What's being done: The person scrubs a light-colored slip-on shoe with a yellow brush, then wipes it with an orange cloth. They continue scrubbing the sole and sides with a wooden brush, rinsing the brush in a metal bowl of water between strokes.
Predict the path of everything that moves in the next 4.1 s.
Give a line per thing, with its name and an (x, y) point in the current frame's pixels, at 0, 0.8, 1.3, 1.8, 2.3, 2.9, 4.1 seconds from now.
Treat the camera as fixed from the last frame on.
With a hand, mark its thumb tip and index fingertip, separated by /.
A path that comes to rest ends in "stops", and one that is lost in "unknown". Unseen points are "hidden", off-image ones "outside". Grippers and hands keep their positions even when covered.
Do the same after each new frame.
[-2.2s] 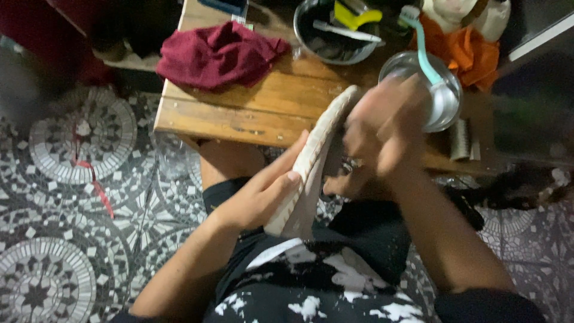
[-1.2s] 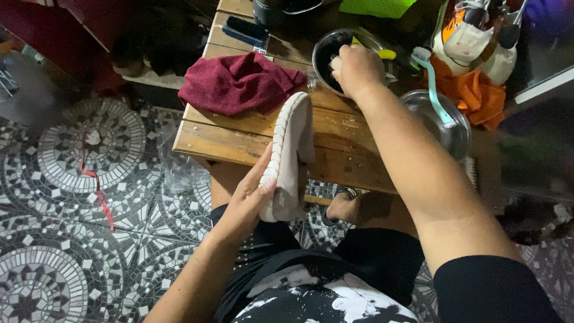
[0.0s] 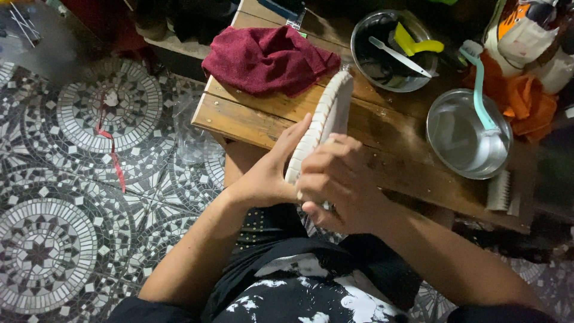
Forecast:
light beige slip-on shoe: (323, 126) (339, 147) (340, 151) (355, 156) (350, 165) (362, 159) (356, 181)
left hand: (312, 197)/(306, 120) (313, 219)/(318, 142) (319, 227)/(324, 144) (321, 241)/(333, 152) (309, 249)/(329, 158) (312, 253)/(332, 159) (319, 258)/(338, 167)
right hand: (310, 209)/(299, 181) (308, 236)/(314, 216) (346, 176)/(359, 176) (342, 213)/(354, 202) (331, 248)/(334, 225) (337, 232)/(343, 217) (352, 217)/(359, 196)

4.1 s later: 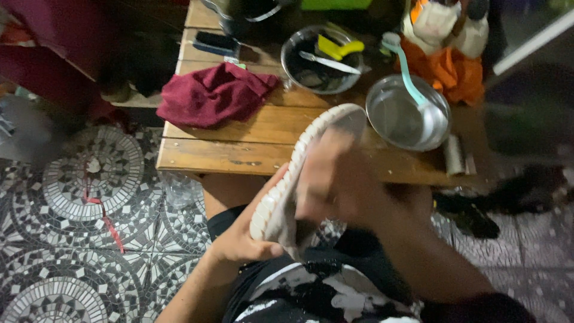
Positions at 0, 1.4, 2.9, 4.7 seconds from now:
light beige slip-on shoe: (300, 178) (265, 155) (259, 130) (296, 154)
wooden scrub brush: hidden (312, 70) (285, 140) (305, 198)
left hand: (279, 254)/(287, 170) (185, 201)/(217, 145) (239, 148)/(265, 128) (235, 179)/(286, 173)
right hand: (299, 209)/(306, 189) (313, 82)/(321, 71) (282, 169)/(281, 137) (296, 239)/(286, 226)

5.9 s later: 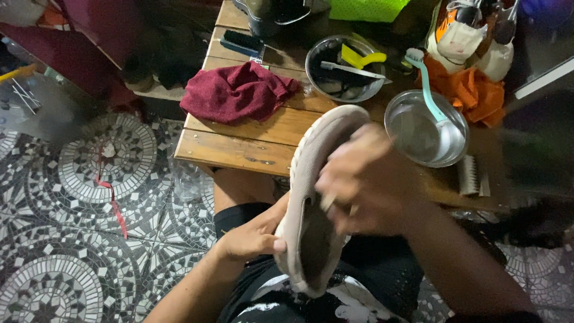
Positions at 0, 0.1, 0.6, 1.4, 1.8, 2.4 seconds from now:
light beige slip-on shoe: (316, 197) (310, 186) (316, 193) (311, 198) (307, 196) (317, 202)
wooden scrub brush: (341, 175) (317, 195) (361, 129) (339, 203) (336, 217) (358, 181)
left hand: (278, 238)/(314, 187) (276, 217)/(319, 183) (283, 208)/(316, 179) (261, 196)/(321, 203) (263, 202)/(315, 199) (282, 200)/(325, 206)
right hand: (332, 195)/(329, 179) (308, 221)/(303, 204) (334, 181)/(359, 132) (350, 231)/(359, 187) (337, 247)/(347, 206) (349, 216)/(364, 186)

